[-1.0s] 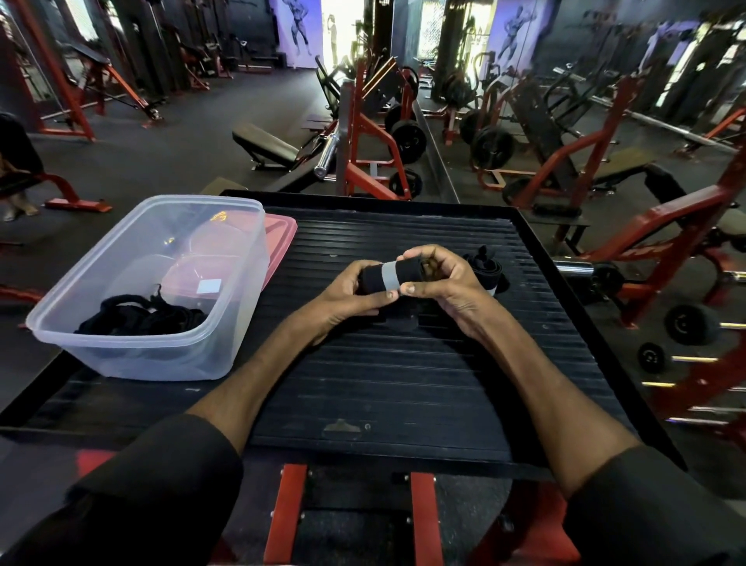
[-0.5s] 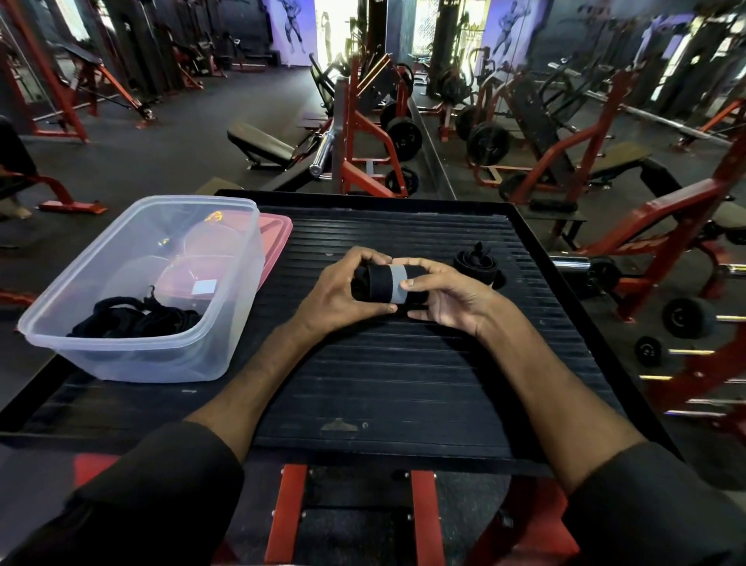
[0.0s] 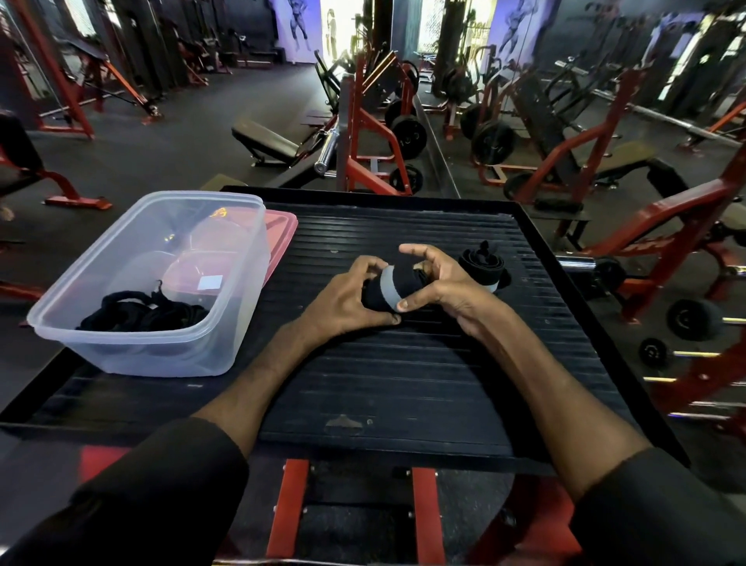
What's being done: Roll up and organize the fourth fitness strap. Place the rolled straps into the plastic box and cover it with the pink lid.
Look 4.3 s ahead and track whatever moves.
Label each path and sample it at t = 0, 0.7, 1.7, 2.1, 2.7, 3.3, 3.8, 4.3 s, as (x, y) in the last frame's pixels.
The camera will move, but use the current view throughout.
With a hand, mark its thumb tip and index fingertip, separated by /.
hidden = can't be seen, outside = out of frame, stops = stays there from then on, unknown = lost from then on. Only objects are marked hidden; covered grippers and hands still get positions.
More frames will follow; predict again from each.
rolled black strap with grey stripe: (392, 288) (401, 246) (400, 269) (235, 174) (146, 258) (344, 283) stops
rolled black strap with grey stripe: (481, 268) (481, 268) (457, 267) (309, 186) (200, 259) (430, 289) stops
clear plastic box: (157, 287) (157, 287) (157, 287) (157, 287) (157, 287) (147, 297) (285, 275) (371, 317)
left hand: (398, 321)/(385, 269) (395, 268)/(382, 239) (438, 289)/(419, 270) (274, 172)/(251, 161) (164, 282)/(143, 265) (89, 243)/(107, 248) (242, 231)/(266, 238) (314, 240)/(326, 244)
right hand: (402, 310)/(399, 252) (401, 283)/(413, 243) (442, 294)/(462, 265) (284, 217)/(304, 176) (202, 290)/(210, 247) (244, 255)/(241, 250) (337, 231)/(354, 228) (457, 258)/(447, 241)

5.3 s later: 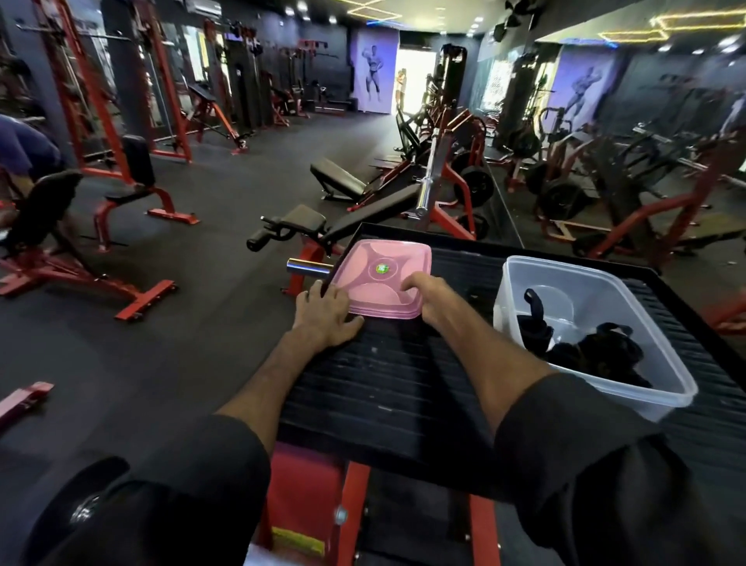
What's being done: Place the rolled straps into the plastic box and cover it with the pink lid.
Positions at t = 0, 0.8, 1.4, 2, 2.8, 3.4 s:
pink plastic lid: (381, 277) (443, 205) (586, 271) (579, 298) (559, 310) (533, 293)
left hand: (361, 317)/(342, 291) (395, 216)/(411, 215) (529, 261)/(537, 255) (537, 283)/(535, 277) (555, 290)/(520, 269) (533, 271)/(507, 252)
right hand: (390, 290)/(402, 291) (494, 228)/(489, 203) (648, 272)/(652, 264) (638, 290)/(634, 294) (604, 294)/(615, 277) (571, 276)/(585, 259)

